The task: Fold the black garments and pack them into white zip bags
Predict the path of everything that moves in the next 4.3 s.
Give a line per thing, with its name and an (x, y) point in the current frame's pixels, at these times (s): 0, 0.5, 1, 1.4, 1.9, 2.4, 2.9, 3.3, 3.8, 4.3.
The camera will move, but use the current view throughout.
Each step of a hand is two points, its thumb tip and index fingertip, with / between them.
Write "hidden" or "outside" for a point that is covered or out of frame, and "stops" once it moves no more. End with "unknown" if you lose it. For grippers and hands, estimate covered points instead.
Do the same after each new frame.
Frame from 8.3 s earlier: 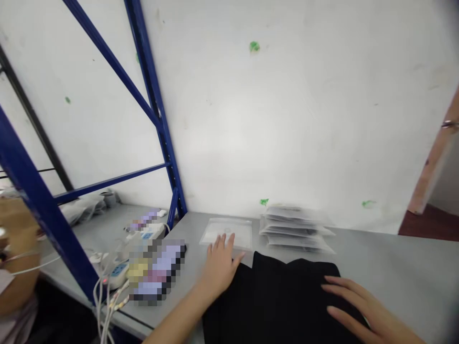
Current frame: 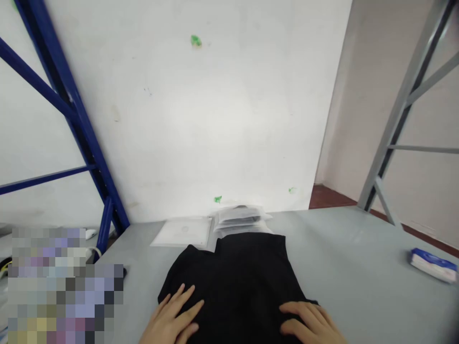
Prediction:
frosted white zip bag: (239, 213) (239, 213) (235, 214) (228, 229) (225, 244) (233, 246) (187, 232) (178, 234) stops
black garment: hidden hidden hidden (224, 221) (225, 242) (236, 249) (275, 208) (248, 233) (228, 255) (221, 244)

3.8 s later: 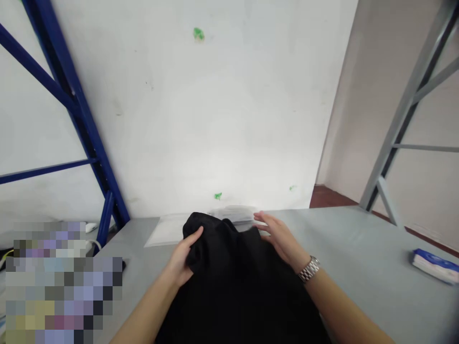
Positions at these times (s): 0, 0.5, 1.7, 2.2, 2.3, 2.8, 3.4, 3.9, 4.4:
frosted white zip bag: (235, 213) (235, 213) (235, 213) (235, 213) (235, 213) (235, 213) (229, 214) (232, 236) (219, 258)
black garment: (226, 250) (220, 240) (237, 285) (235, 287) (235, 287) stops
black garment: hidden hidden hidden hidden hidden hidden (231, 213) (227, 235) (216, 252)
left hand: (206, 229)/(215, 234) (185, 219)/(195, 221) (192, 321)/(196, 290) unknown
right hand: (259, 217)/(251, 217) (265, 218)/(263, 217) (298, 322)/(285, 278) unknown

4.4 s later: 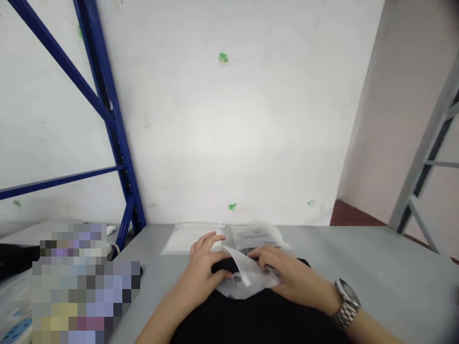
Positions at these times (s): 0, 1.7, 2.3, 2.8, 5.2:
frosted white zip bag: (244, 273) (200, 240) stops
black garment: (237, 266) (225, 236) (271, 295) hidden outside
right hand: (268, 279)/(262, 281) (273, 170)/(276, 158) (296, 321)/(294, 322) (357, 273)/(348, 268) (409, 273)/(391, 272)

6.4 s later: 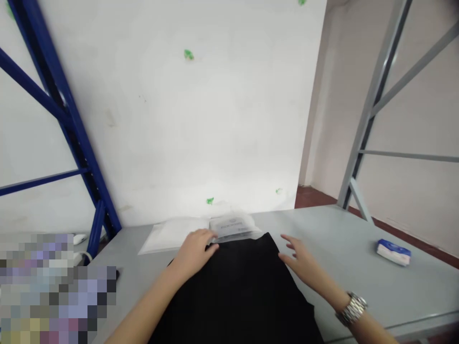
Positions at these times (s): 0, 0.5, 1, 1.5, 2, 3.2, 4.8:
frosted white zip bag: (233, 226) (230, 222) (227, 230) (222, 246) (223, 256) (185, 227) (185, 227)
black garment: hidden (229, 225) (223, 232) (214, 247) (204, 257) (177, 233) (232, 308)
left hand: (222, 247)/(221, 236) (226, 283)/(231, 267) (199, 239)/(207, 229) (201, 246)/(214, 244) (209, 255)/(216, 252) (194, 236)/(188, 214) (182, 278)/(179, 269)
right hand: (277, 249)/(277, 234) (244, 216)/(244, 215) (250, 232)/(252, 231) (244, 238)/(248, 239) (243, 243)/(246, 244) (195, 244)/(198, 216) (287, 275)/(287, 271)

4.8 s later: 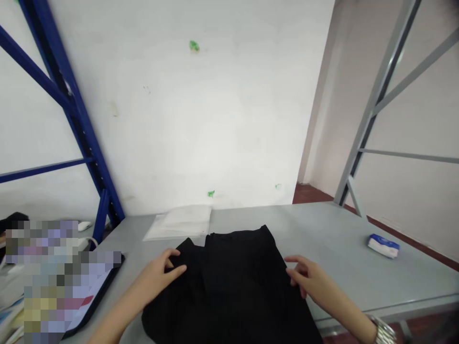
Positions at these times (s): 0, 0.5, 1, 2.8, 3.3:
black garment: (233, 287) (240, 282) (237, 266) stops
left hand: (185, 264)/(182, 256) (217, 246)/(215, 253) (214, 278)/(207, 255) unknown
right hand: (283, 264)/(283, 260) (275, 265)/(263, 255) (280, 272)/(273, 248) unknown

